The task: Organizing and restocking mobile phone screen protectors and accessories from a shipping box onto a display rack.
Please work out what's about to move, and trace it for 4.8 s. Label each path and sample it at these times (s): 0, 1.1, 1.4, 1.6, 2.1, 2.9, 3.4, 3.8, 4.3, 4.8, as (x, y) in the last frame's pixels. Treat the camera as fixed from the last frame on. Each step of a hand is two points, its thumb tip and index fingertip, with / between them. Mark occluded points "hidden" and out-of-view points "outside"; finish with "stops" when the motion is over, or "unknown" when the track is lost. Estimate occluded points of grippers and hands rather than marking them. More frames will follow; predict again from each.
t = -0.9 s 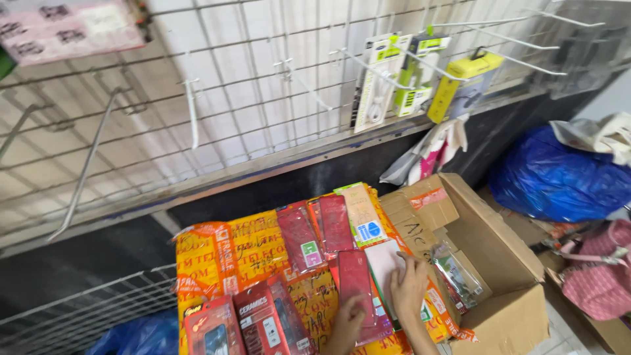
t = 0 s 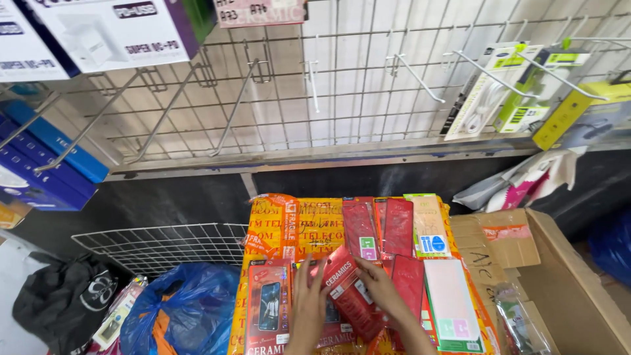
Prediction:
red Ceramics screen protector package: (350, 293) (357, 271) (368, 270) (366, 278) (372, 292) hidden hidden hidden hidden hidden
pale pink screen protector: hidden hidden (331, 253) (311, 244) (340, 290) (372, 272) (363, 245) (365, 234) stops
red screen protector package: (333, 321) (333, 321) (333, 321) (333, 321) (333, 321) (333, 321) (333, 321) (333, 321) (331, 278) (328, 276)
left hand: (329, 290)/(323, 261) (344, 273)/(342, 266) (305, 254)/(302, 252) (268, 239)/(266, 237) (324, 256)/(326, 252) (351, 289)/(346, 262) (351, 267)/(342, 247) (353, 263)/(349, 247) (336, 289)/(313, 261) (347, 305)/(306, 269)
right hand: (357, 270)/(354, 259) (357, 295)/(365, 246) (358, 295)/(368, 242) (359, 297)/(380, 255) (372, 284)/(380, 253) (389, 243)/(401, 229) (379, 255)/(383, 242) (381, 245)/(383, 237) (347, 272)/(348, 262) (342, 276)/(340, 263)

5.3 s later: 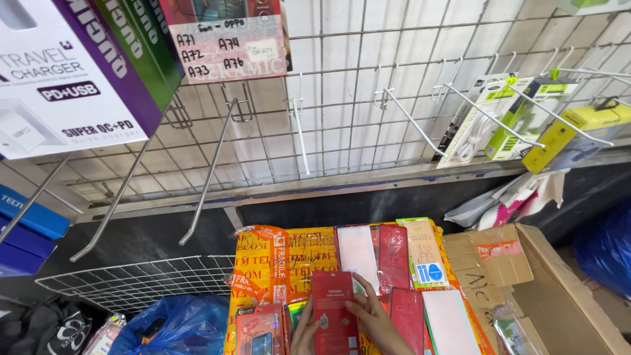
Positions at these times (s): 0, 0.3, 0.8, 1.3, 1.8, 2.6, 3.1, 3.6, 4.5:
red screen protector package: (334, 313) (340, 306) (360, 335) (375, 342) outside (430, 346) (459, 346) (375, 351) (338, 320)
red-sleeved screen protector: hidden hidden hidden hidden hidden hidden (341, 305) (286, 320) (315, 323)
left hand: (317, 322)/(314, 297) (343, 334)/(324, 293) (335, 331)/(331, 304) (338, 346)/(338, 305) (340, 329)/(340, 303) (354, 329)/(351, 321) (329, 312)/(321, 297) (258, 312)/(221, 303) (301, 327)/(282, 302)
right hand: (350, 304)/(351, 282) (340, 328)/(349, 287) (364, 345)/(362, 297) (370, 341)/(375, 293) outside/(385, 293) outside/(389, 302) outside/(398, 298) (359, 336)/(371, 307) (332, 327)/(340, 291)

